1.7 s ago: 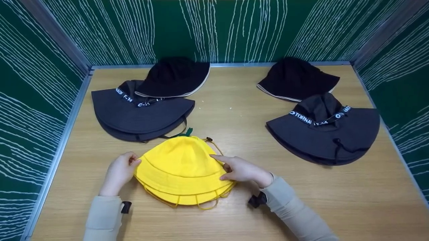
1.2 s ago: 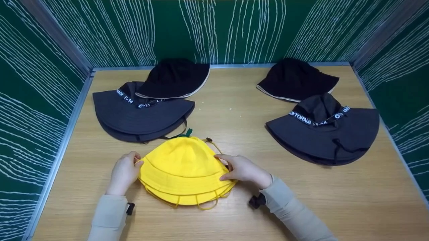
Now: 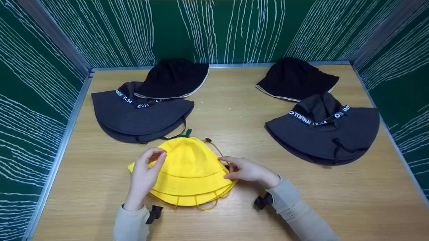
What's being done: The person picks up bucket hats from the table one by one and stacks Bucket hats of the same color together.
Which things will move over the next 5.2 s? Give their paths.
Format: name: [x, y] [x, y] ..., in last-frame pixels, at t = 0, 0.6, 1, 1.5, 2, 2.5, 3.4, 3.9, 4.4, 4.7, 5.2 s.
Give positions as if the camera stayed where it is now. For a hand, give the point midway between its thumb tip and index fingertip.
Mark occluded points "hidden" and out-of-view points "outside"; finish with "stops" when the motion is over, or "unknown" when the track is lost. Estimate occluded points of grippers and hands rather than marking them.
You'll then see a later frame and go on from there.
dark gray wide-brim hat with lettered band: [324, 130] [324, 130] [324, 130] [324, 130] [324, 130] [316, 127] [314, 122] [313, 116] [298, 124] [287, 129] [280, 133]
left hand: [174, 152] [197, 156] [198, 150] [209, 142] [209, 140] [212, 143] [219, 139] [219, 139] [222, 136] [228, 138] [233, 146]
right hand: [229, 167] [240, 162] [277, 127] [320, 115] [362, 129] [371, 134] [363, 121] [363, 116] unknown

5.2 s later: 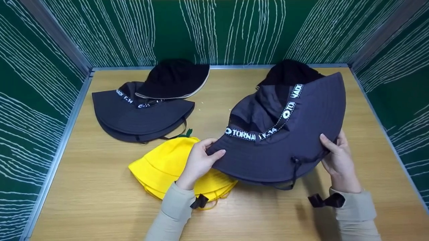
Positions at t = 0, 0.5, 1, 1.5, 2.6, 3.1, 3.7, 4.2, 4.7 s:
dark gray wide-brim hat with lettered band: [282, 133] [275, 143] [279, 152] [283, 148] [287, 154] [281, 156] stops
left hand: [234, 146] [233, 150] [238, 152] [240, 151] [241, 136] [239, 140] [237, 144] [240, 140] [241, 138]
right hand: [331, 126] [345, 122] [324, 127] [337, 131] [326, 131] [320, 137] [320, 140] [319, 138] [315, 135]

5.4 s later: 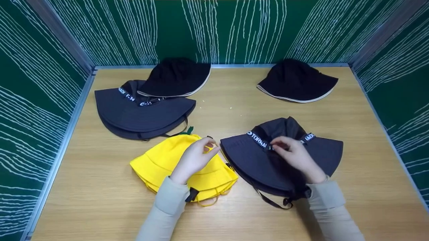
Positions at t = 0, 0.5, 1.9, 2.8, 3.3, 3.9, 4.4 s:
left hand: [226, 144] [204, 148] [125, 141] [133, 132] [127, 131] stops
right hand: [281, 144] [267, 154] [240, 171] stops

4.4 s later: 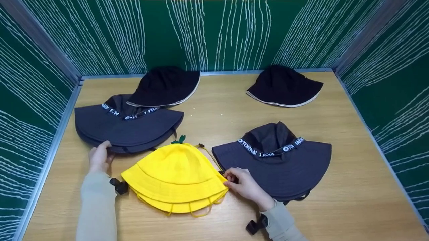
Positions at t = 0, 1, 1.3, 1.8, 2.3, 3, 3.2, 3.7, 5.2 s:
dark gray wide-brim hat with lettered band: [128, 125] [115, 120] [107, 115] [121, 105] [172, 118] [201, 131] [210, 136] [224, 141] [245, 154]
left hand: [119, 142] [99, 125] [90, 121] [111, 118] [156, 130] [185, 144] [190, 149] [190, 155] [179, 143]
right hand: [233, 179] [232, 180] [233, 180] [232, 179] [236, 174] [273, 140] [268, 150] [282, 144] [324, 161]

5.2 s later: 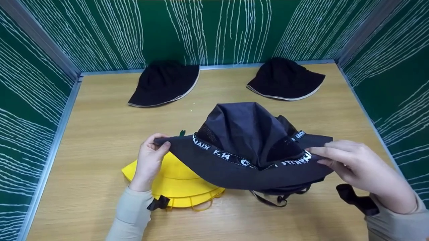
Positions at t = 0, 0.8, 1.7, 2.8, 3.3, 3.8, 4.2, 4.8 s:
dark gray wide-brim hat with lettered band: [245, 149] [250, 136] [277, 144] [275, 152] [274, 153] [281, 152] [280, 152] [274, 152]
left hand: [179, 138] [182, 135] [225, 137] [224, 142] [223, 143] [226, 142] [224, 138] [220, 138]
right hand: [325, 154] [334, 132] [353, 123] [338, 138] [337, 139] [345, 136] [342, 136] [340, 141]

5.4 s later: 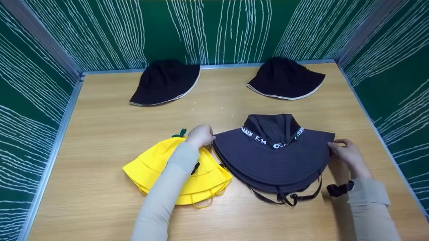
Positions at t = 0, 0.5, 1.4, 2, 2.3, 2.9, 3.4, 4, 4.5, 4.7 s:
left hand: [222, 136] [219, 130] [198, 146] [199, 154] stops
right hand: [341, 140] [343, 131] [317, 94] [312, 85] [300, 87] [293, 95] [290, 94] [290, 92] [294, 87] [297, 83]

